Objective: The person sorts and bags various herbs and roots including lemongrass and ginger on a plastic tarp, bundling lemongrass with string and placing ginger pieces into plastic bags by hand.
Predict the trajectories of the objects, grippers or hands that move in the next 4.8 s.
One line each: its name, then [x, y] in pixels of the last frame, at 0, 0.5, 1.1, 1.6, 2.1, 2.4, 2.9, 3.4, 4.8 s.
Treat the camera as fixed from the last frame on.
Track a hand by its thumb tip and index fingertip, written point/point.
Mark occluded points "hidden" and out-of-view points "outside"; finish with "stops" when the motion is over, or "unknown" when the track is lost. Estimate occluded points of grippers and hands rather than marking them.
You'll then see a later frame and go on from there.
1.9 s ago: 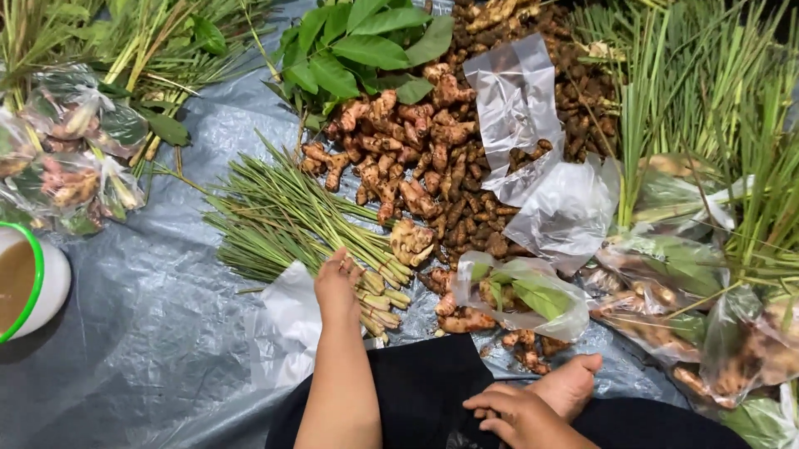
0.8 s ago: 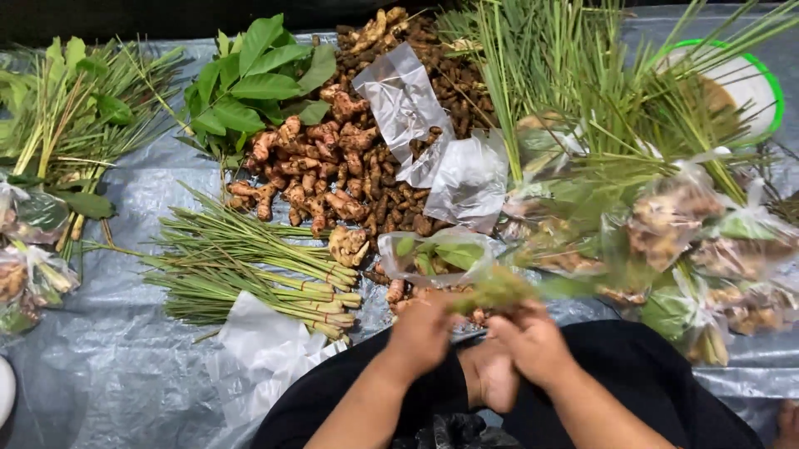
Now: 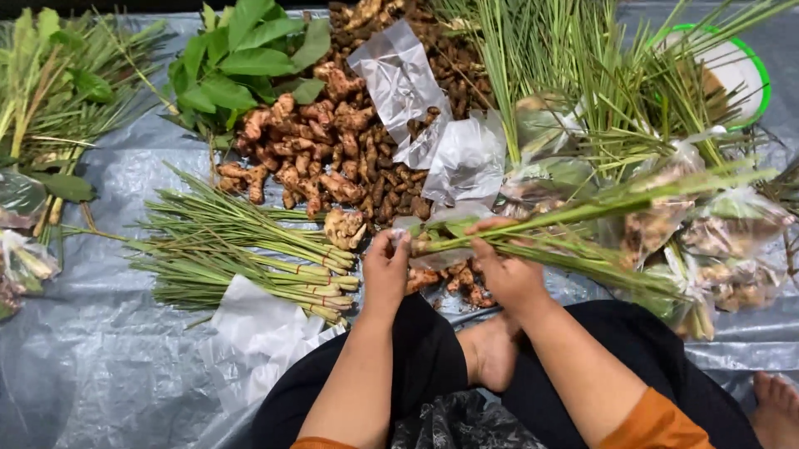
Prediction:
lemongrass bundle: [568, 232] [583, 216] [561, 180] [493, 206] [465, 191] [510, 221] [537, 233] [476, 233] [515, 203]
clear bag of roots and leaves: [443, 237] [448, 233] [443, 236] [432, 240] [442, 236] [454, 250] [480, 304] [459, 325] [476, 268]
left hand: [406, 239]/[408, 243] [402, 239]/[409, 226] [406, 246]/[413, 226] [400, 244]/[406, 226] [404, 244]/[398, 215] [407, 253]/[405, 227] [429, 300]/[416, 261] [392, 313]/[372, 267] [428, 265]/[426, 249]
right hand: [474, 241]/[472, 235] [533, 209]/[525, 210] [474, 212]/[474, 211] [431, 225]/[443, 216] [492, 200]/[496, 208] [525, 240]/[520, 247] [528, 251]/[532, 248] [497, 227]/[495, 225] [517, 233]/[523, 238]

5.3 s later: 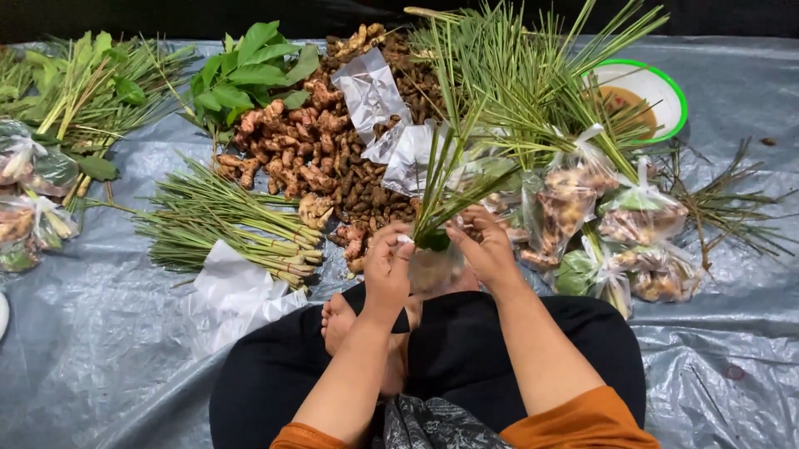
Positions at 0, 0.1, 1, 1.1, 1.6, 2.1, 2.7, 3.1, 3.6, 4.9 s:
lemongrass bundle: [447, 187] [456, 192] [451, 191] [449, 193] [434, 198] [419, 202] [434, 203] [425, 198] [426, 200] [429, 216]
clear bag of roots and leaves: [434, 264] [435, 259] [419, 269] [417, 271] [413, 277] [411, 278] [416, 278] [416, 276] [412, 274] [420, 280]
left hand: [410, 239]/[415, 251] [428, 249]/[431, 252] [396, 239]/[403, 228] [393, 243]/[401, 231] [402, 246]/[408, 244] [398, 251]/[408, 249] [408, 267]/[413, 262] [410, 253]/[405, 243] [409, 253]/[407, 250] [388, 250]/[374, 262]
right hand: [450, 223]/[457, 229] [441, 227]/[452, 230] [415, 253]/[414, 233] [416, 252]/[412, 230] [425, 259]/[408, 239] [407, 268]/[412, 245] [412, 249]/[418, 253] [413, 255]/[415, 249] [415, 252]/[416, 252] [438, 241]/[441, 244]

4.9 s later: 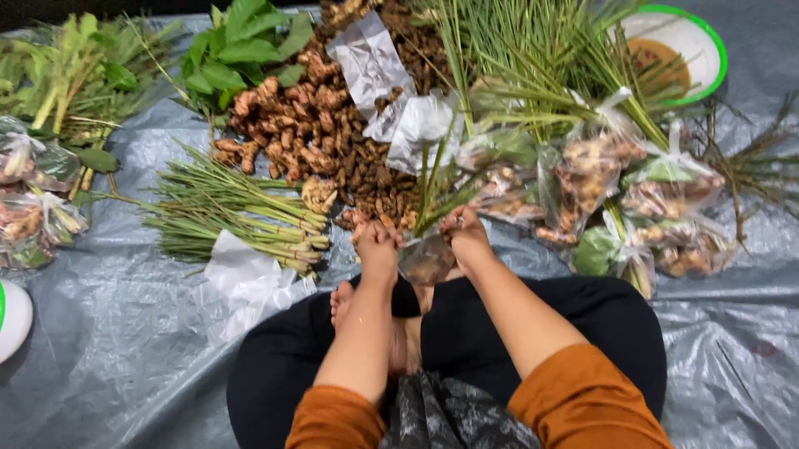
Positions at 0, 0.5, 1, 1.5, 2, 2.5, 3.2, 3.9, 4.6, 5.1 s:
lemongrass bundle: [434, 190] [428, 181] [417, 168] [402, 187] [437, 173] [621, 97] [628, 114] stops
clear bag of roots and leaves: [426, 258] [427, 254] [434, 296] [461, 255] [531, 235] [662, 222] [650, 212] [630, 211] stops
left hand: [394, 227]/[379, 240] [409, 230]/[398, 242] [430, 230]/[408, 228] [460, 249]/[455, 243] [524, 230]/[521, 216] [664, 178]/[638, 186] [418, 316]/[413, 301] [311, 266]/[314, 271] [284, 257]/[292, 251] [292, 257]/[299, 252]
right hand: [446, 215]/[449, 219] [433, 221]/[435, 222] [430, 237]/[431, 238] [466, 217]/[467, 218] [634, 189]/[626, 182] [707, 210]/[726, 208] [606, 211]/[620, 193] [360, 330]/[358, 291] [405, 203]/[407, 187] [414, 135]/[434, 102]

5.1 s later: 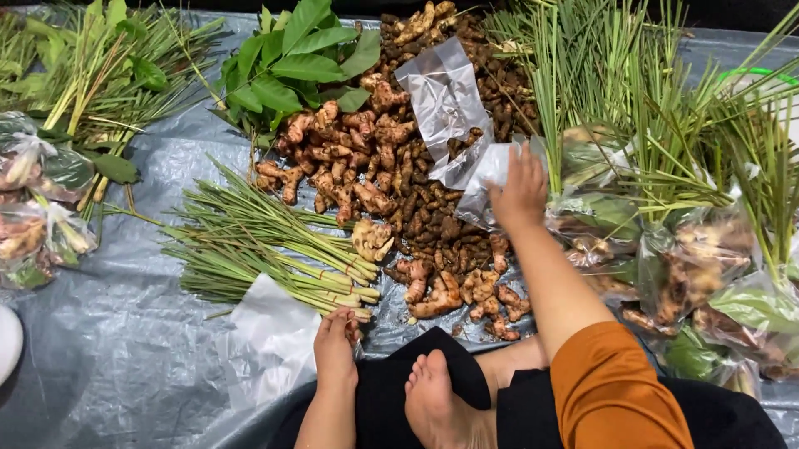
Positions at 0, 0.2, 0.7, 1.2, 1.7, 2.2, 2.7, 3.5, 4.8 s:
thin clear plastic bag: [492, 185] [492, 193] [490, 199] [490, 199] [514, 143] [486, 413] [420, 378] [414, 369] [465, 367]
thin clear plastic bag: hidden hidden hidden hidden [505, 159] [446, 338] [575, 417] [524, 233] [480, 256]
left hand: [340, 316]/[347, 309] [342, 315]/[350, 309] [344, 317]/[352, 310] [353, 315]/[360, 308] [369, 316]/[370, 304] [457, 401]/[467, 385] [371, 361]/[378, 376] [384, 356]/[403, 349] [403, 352]/[373, 342]
right hand: [487, 183]/[514, 147] [518, 179]/[517, 133] [494, 190]/[517, 150] [498, 192]/[461, 170] [531, 200]/[532, 199] [506, 428]/[511, 395] [545, 335]/[528, 323] [517, 231]/[526, 212] [496, 397]/[510, 389]

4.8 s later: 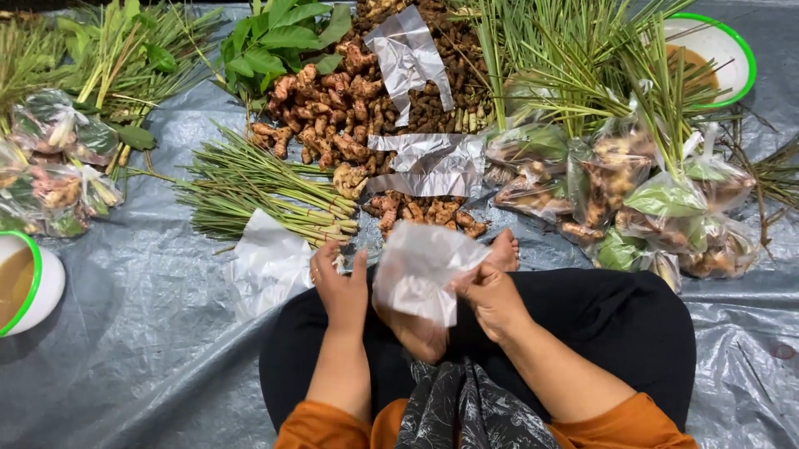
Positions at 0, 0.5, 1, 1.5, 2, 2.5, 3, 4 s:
thin clear plastic bag: [424, 271] [450, 271] [405, 249] [418, 249] [414, 279] [415, 277] [424, 268] [342, 195]
left hand: [370, 255]/[345, 247] [456, 289]/[444, 299] [382, 264]/[372, 271] [370, 259]/[364, 262] [374, 282]/[375, 274] [367, 266]/[374, 262] [391, 273]/[373, 256] [334, 226]/[327, 212]
right hand: [447, 286]/[459, 280] [453, 269]/[475, 265] [432, 294]/[454, 240] [461, 270]/[452, 256] [455, 279]/[454, 270] [447, 283]/[460, 250] [450, 271]/[455, 246] [376, 339]/[390, 284]

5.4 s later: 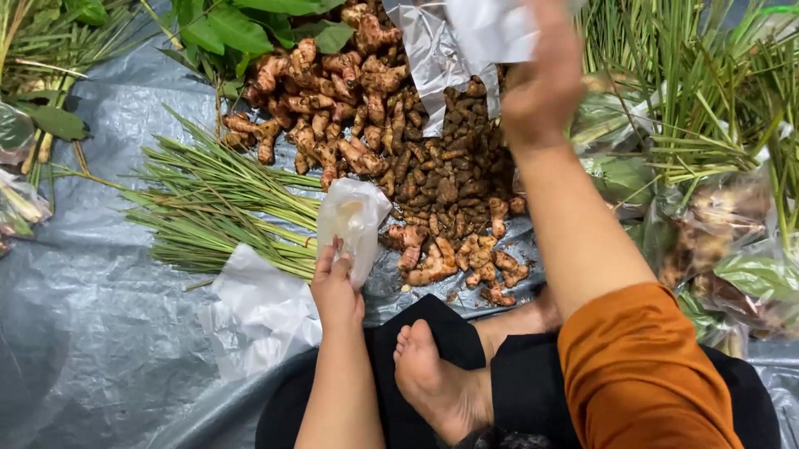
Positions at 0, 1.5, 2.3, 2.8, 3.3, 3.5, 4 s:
thin clear plastic bag: [352, 227] [361, 218] [450, 260] [455, 273] [444, 270] [452, 272] [452, 268]
thin clear plastic bag: [499, 27] [433, 119] stops
handful of ginger pieces: [478, 256] [473, 254] [500, 249] [471, 273] [450, 266] [451, 272] [451, 273]
left hand: [344, 259]/[337, 239] [350, 255]/[337, 237] [416, 271]/[416, 248] [423, 286]/[428, 256] [429, 281]/[430, 251] [432, 279]/[430, 253] [422, 274]/[420, 246]
right hand: [534, 45]/[530, 7] [481, 264]/[481, 245] [502, 242]/[506, 235] [468, 238]/[472, 230] [459, 273]/[469, 250] [479, 254]/[489, 235] [482, 248]/[491, 226]

